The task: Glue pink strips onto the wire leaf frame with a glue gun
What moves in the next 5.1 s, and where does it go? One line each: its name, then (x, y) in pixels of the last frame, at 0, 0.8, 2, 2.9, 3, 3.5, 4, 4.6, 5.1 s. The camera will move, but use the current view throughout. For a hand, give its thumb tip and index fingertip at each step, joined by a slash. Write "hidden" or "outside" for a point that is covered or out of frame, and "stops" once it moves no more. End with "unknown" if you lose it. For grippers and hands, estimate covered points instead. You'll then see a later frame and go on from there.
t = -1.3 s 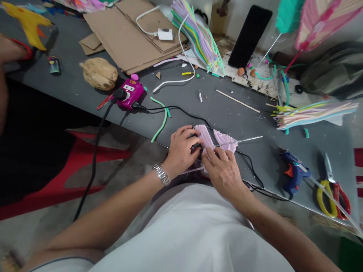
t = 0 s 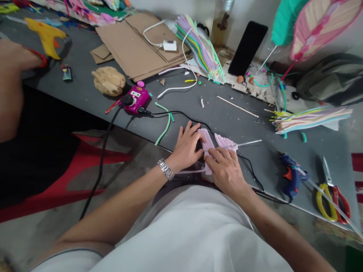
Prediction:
wire leaf frame with pink strips: (216, 144) (215, 148) (216, 144) (215, 143) (215, 142) (214, 140) (214, 138) stops
pink pipe cleaner strip: (193, 172) (194, 169) (194, 169) (185, 171) (186, 171) (210, 192) (198, 178) (187, 176) (193, 178)
black glue gun power cord: (205, 125) (205, 125) (236, 130) (225, 111) stops
left hand: (198, 150)/(203, 143) (199, 149)/(203, 142) (200, 144)/(201, 142) (200, 144)/(201, 142) (201, 144)/(202, 142) (200, 141)/(201, 140) (201, 142)/(200, 140) (202, 142)/(201, 140) (201, 146)/(202, 147)
right hand: (211, 163)/(205, 159) (213, 173)/(212, 173) (265, 135)/(262, 136) (193, 170)/(193, 173) (196, 168)/(196, 173) (211, 174)/(207, 176) (210, 154)/(208, 158) (210, 148)/(208, 149) (214, 155)/(207, 152)

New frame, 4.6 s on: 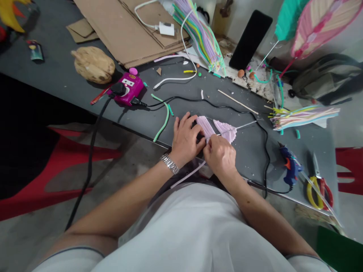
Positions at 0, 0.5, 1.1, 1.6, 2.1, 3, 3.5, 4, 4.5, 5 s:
pink pipe cleaner strip: (190, 174) (196, 175) (199, 180) (197, 180) (198, 170) (196, 162) (199, 173) (203, 183) (204, 184) (207, 181)
left hand: (203, 138)/(202, 136) (203, 142)/(203, 144) (203, 163)/(205, 159) (211, 163)/(207, 166) (212, 162)/(207, 168) (210, 160)/(207, 165) (210, 160)/(208, 166) (213, 164)/(212, 168) stops
right hand: (212, 144)/(209, 146) (215, 151)/(208, 148) (217, 152)/(209, 149) (216, 151)/(209, 149) (216, 151)/(209, 148) (216, 150)/(209, 148) (217, 151)/(209, 149) (217, 152)/(209, 149) (213, 151)/(209, 150) (212, 152)/(210, 149)

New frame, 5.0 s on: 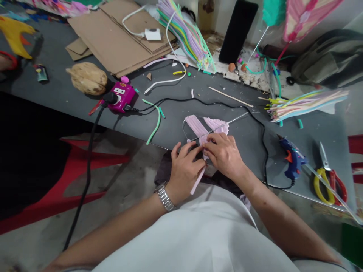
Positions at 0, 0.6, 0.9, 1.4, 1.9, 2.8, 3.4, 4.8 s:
right hand: (205, 150)/(204, 147) (206, 150)/(204, 149) (206, 150)/(204, 148) (207, 149)/(205, 148) (209, 149)/(201, 145) (220, 160)/(206, 157) (218, 161)/(207, 158) (218, 164)/(207, 162)

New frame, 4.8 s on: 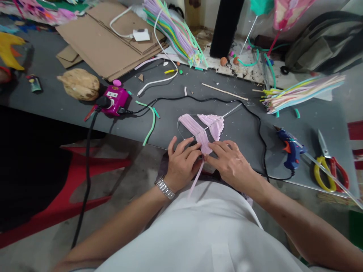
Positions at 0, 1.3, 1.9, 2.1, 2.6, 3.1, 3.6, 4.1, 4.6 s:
pink pipe cleaner strip: (197, 178) (205, 171) (211, 147) (213, 149) (197, 157) (217, 178) (212, 184) stops
right hand: (215, 160)/(205, 158) (222, 159)/(206, 157) (219, 160)/(206, 158) (217, 158)/(206, 156) (209, 155)/(205, 157) (212, 160)/(209, 165) (210, 166)/(208, 171) (210, 166)/(209, 171) (212, 166)/(208, 167)

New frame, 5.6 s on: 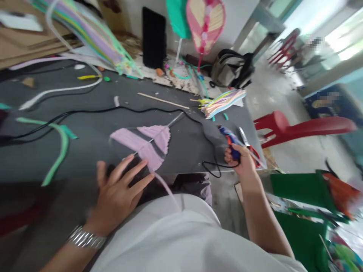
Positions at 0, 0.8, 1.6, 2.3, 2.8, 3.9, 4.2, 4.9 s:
pink pipe cleaner strip: (168, 190) (158, 191) stops
blue glue gun: (231, 142) (181, 164) (174, 163) (174, 163) (172, 165) (171, 176) (195, 143) (207, 142)
right hand: (229, 143)/(232, 150) (178, 175)/(180, 173) (177, 167)/(177, 167) (180, 166)/(179, 166) (178, 165)/(182, 169) (180, 169)/(185, 175) (188, 158)/(195, 159) unknown

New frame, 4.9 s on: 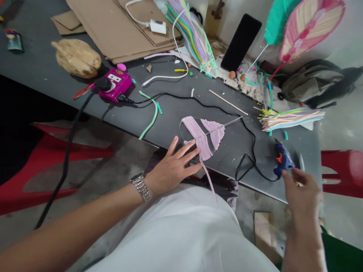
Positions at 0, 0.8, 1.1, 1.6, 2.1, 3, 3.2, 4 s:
pink pipe cleaner strip: (209, 180) (216, 185) (217, 185) (219, 171) (213, 171) (213, 152) (212, 151) (208, 141)
blue glue gun: (267, 154) (280, 158) stops

